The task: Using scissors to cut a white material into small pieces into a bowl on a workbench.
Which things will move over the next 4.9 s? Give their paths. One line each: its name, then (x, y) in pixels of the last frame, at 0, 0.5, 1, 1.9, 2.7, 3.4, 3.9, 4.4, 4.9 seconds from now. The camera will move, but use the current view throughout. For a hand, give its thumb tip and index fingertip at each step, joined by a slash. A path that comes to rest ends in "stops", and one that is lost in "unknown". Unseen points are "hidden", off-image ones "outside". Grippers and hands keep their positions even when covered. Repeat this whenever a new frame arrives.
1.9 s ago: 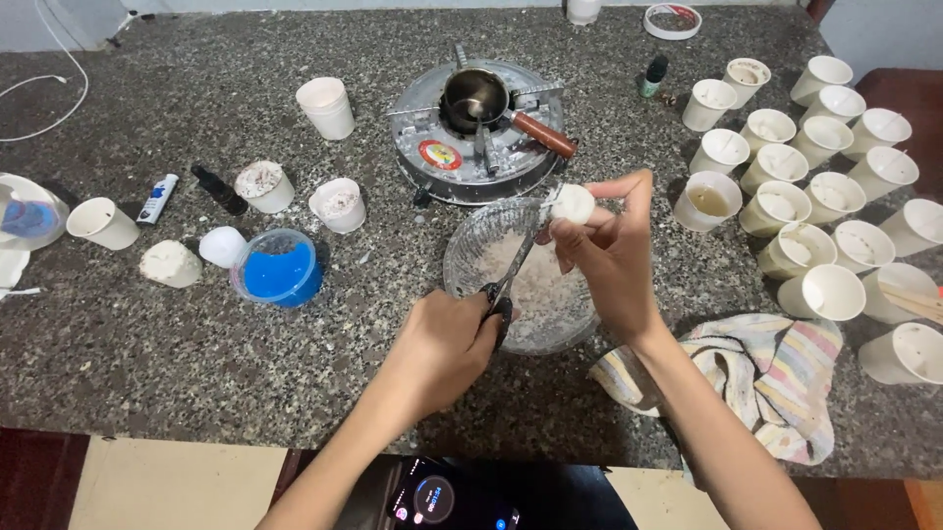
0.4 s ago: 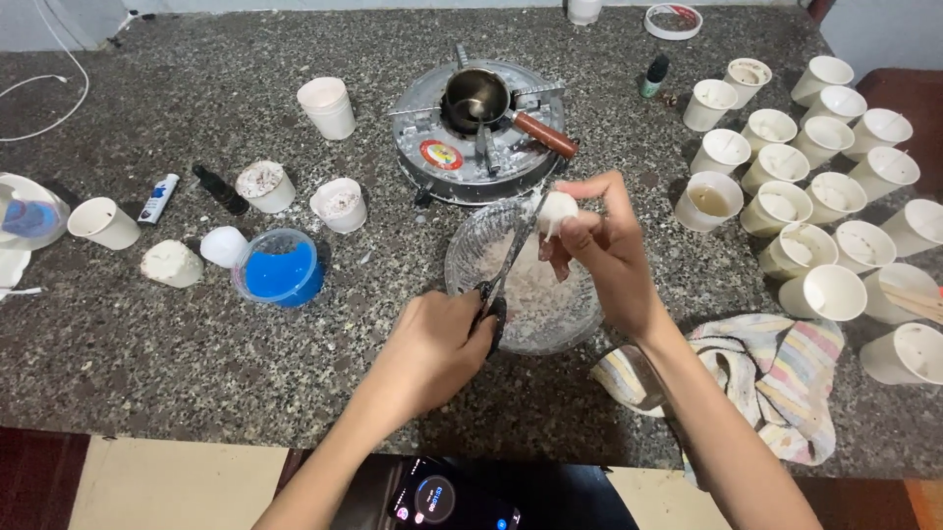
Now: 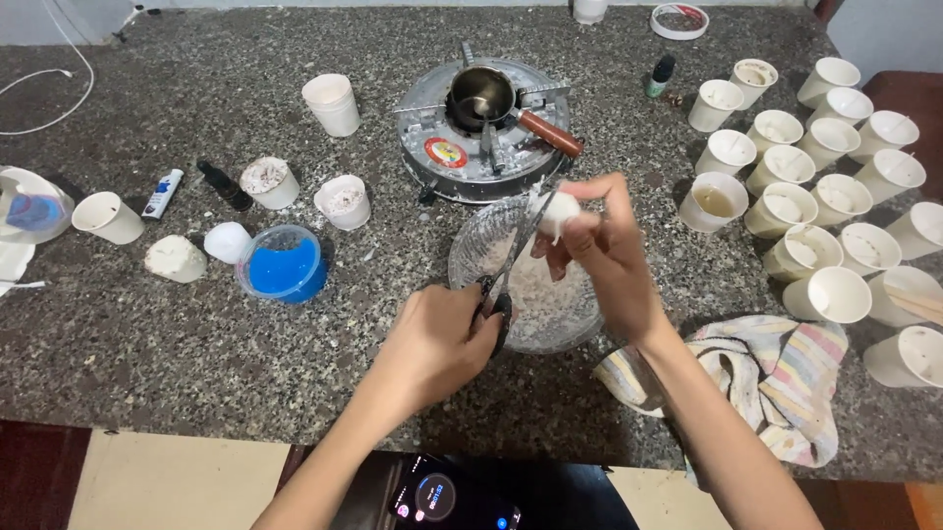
right hand: (571, 215)/(560, 192) (578, 212)/(560, 189) (556, 217)/(543, 180) (585, 202)/(587, 190) (568, 216)/(580, 202) (570, 220)/(575, 212) (573, 211)/(582, 198) (569, 217)/(578, 208) (559, 216)/(574, 187)

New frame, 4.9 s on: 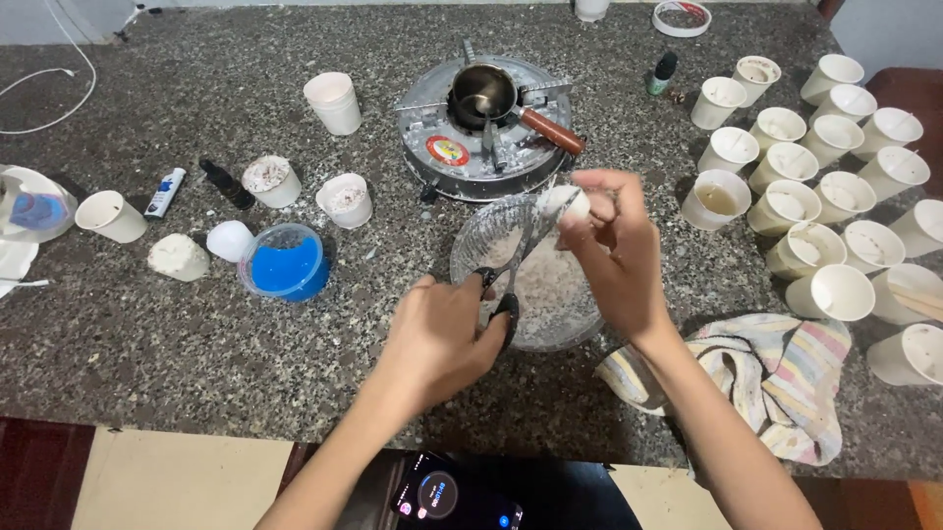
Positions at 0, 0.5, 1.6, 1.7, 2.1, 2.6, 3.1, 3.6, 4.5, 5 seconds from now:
left hand: (506, 325)/(478, 302) (497, 319)/(472, 301) (500, 325)/(479, 321) (497, 325)/(478, 319) (500, 321)/(478, 316) (498, 322)/(478, 320) (502, 322)/(479, 320) (492, 316)/(475, 309) stops
right hand: (561, 213)/(576, 185) (552, 227)/(567, 214) (563, 214)/(574, 182) (555, 221)/(566, 191) (557, 225)/(569, 191) (555, 220)/(572, 197) (542, 232)/(554, 208) (545, 224)/(556, 207) (554, 219)/(568, 203) (553, 215)/(576, 198)

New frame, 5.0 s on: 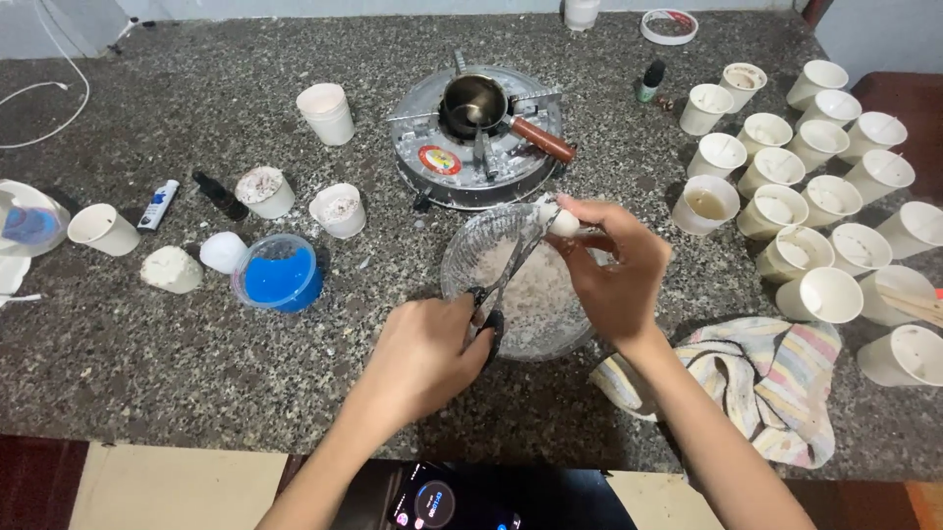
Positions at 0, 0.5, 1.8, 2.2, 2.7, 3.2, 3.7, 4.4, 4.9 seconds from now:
left hand: (485, 333)/(465, 319) (483, 329)/(451, 353) (482, 328)/(460, 350) stops
right hand: (542, 223)/(564, 206) (543, 234)/(549, 217) (540, 240)/(542, 223) (545, 238)/(544, 204) (541, 239)/(545, 197) (543, 240)/(546, 201) (544, 239)/(549, 198) (546, 236)/(549, 202) (540, 245)/(546, 240)

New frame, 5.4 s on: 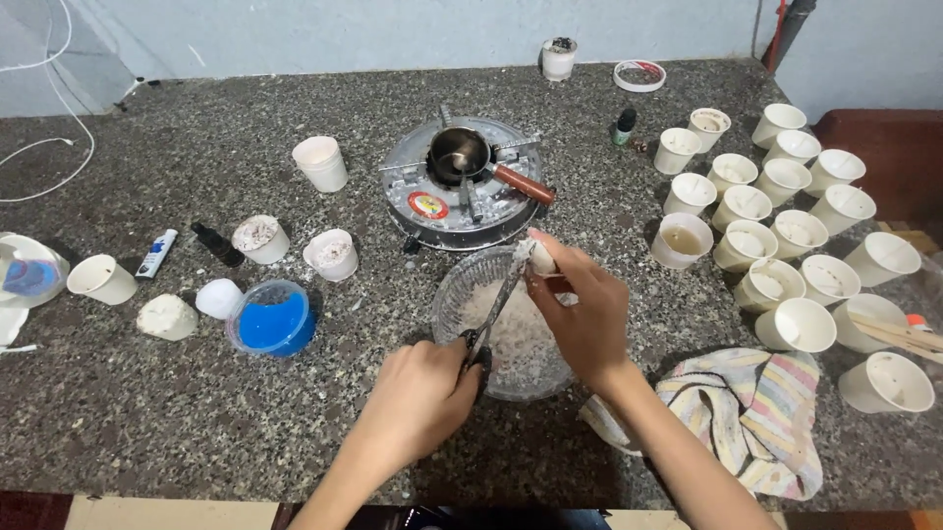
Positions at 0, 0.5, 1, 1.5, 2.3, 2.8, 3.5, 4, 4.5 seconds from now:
right hand: (528, 274)/(533, 238) (525, 282)/(527, 245) (532, 272)/(536, 234) (527, 279)/(531, 247) (537, 272)/(547, 238) (532, 278)/(532, 260) (528, 282)/(531, 256) (527, 280)/(533, 249) (538, 273)/(541, 247)

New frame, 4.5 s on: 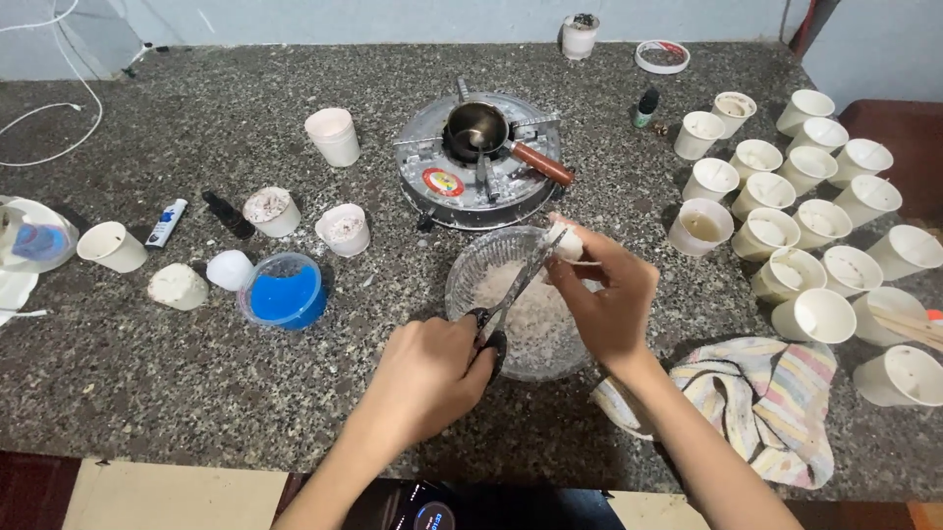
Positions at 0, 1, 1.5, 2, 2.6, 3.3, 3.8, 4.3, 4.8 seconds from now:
black-handled scissors: (507, 300) (508, 295) (504, 309) (487, 290) (499, 292) (505, 298) stops
white wax piece: (566, 243) (551, 239) (551, 239) (560, 229) (544, 251) (554, 244) (564, 236) stops
left hand: (492, 346)/(462, 368) (485, 344)/(464, 315) (485, 352)/(443, 366) (476, 338)/(444, 362) (491, 340)/(461, 357) (500, 347)/(467, 353) (493, 348)/(468, 370) (493, 347)/(464, 367) (499, 351)/(473, 371)
right hand: (556, 252)/(561, 225) (554, 253)/(550, 218) (579, 216)/(518, 235) (556, 240)/(543, 235) (537, 268)/(536, 235) (548, 257)/(556, 224) (555, 252)/(568, 217) (552, 251)/(560, 216) (558, 248)/(569, 217)

